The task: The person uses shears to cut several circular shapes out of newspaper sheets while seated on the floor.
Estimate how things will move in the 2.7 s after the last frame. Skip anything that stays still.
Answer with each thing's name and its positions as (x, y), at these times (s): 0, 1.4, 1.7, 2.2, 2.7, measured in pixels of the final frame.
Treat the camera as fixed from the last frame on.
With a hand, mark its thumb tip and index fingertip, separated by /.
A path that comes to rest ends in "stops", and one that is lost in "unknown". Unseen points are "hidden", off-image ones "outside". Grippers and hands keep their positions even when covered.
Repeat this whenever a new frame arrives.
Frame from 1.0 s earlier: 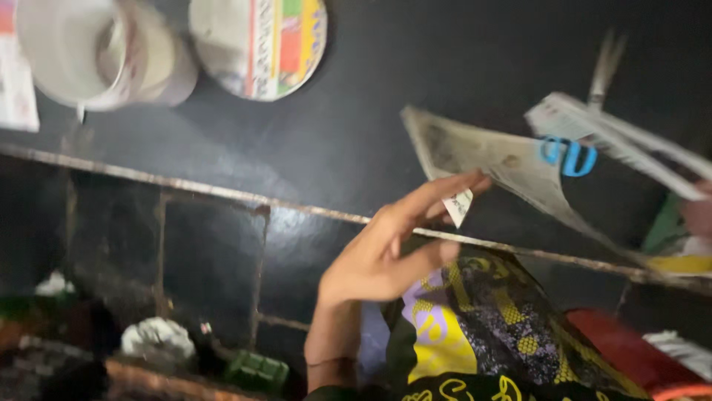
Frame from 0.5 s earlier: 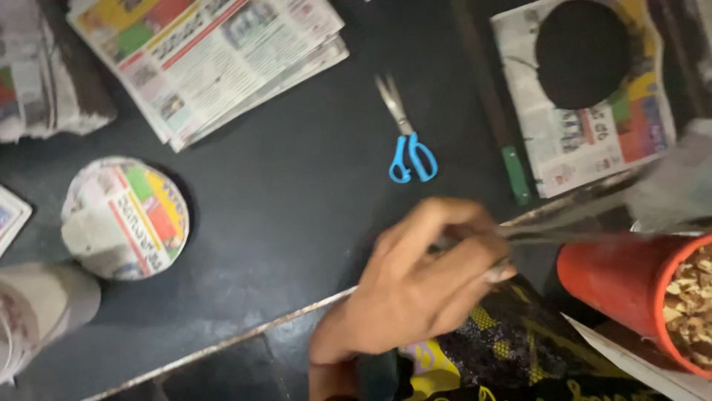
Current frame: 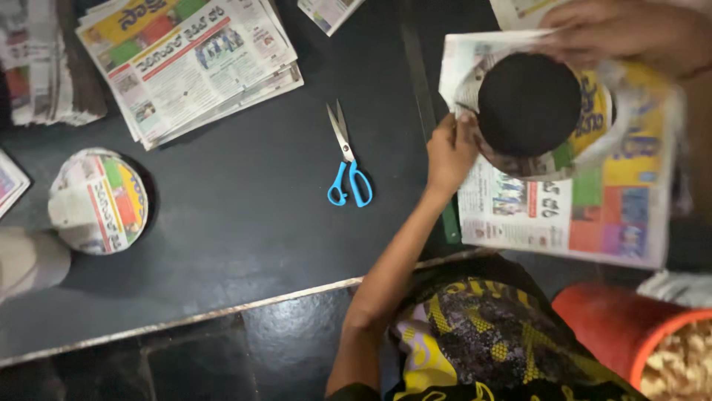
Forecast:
newspaper sheet with a circular hole: (578, 162) (481, 167) (470, 174) (456, 177) (404, 212)
left hand: (466, 114)/(471, 125) (410, 164)/(391, 142) (393, 179)/(372, 155) (382, 206)/(378, 194) (296, 259)/(298, 254)
right hand: (543, 46)/(535, 55) (531, 182)/(548, 170) (523, 182)/(554, 154) (489, 188)/(531, 145) (386, 196)/(392, 160)

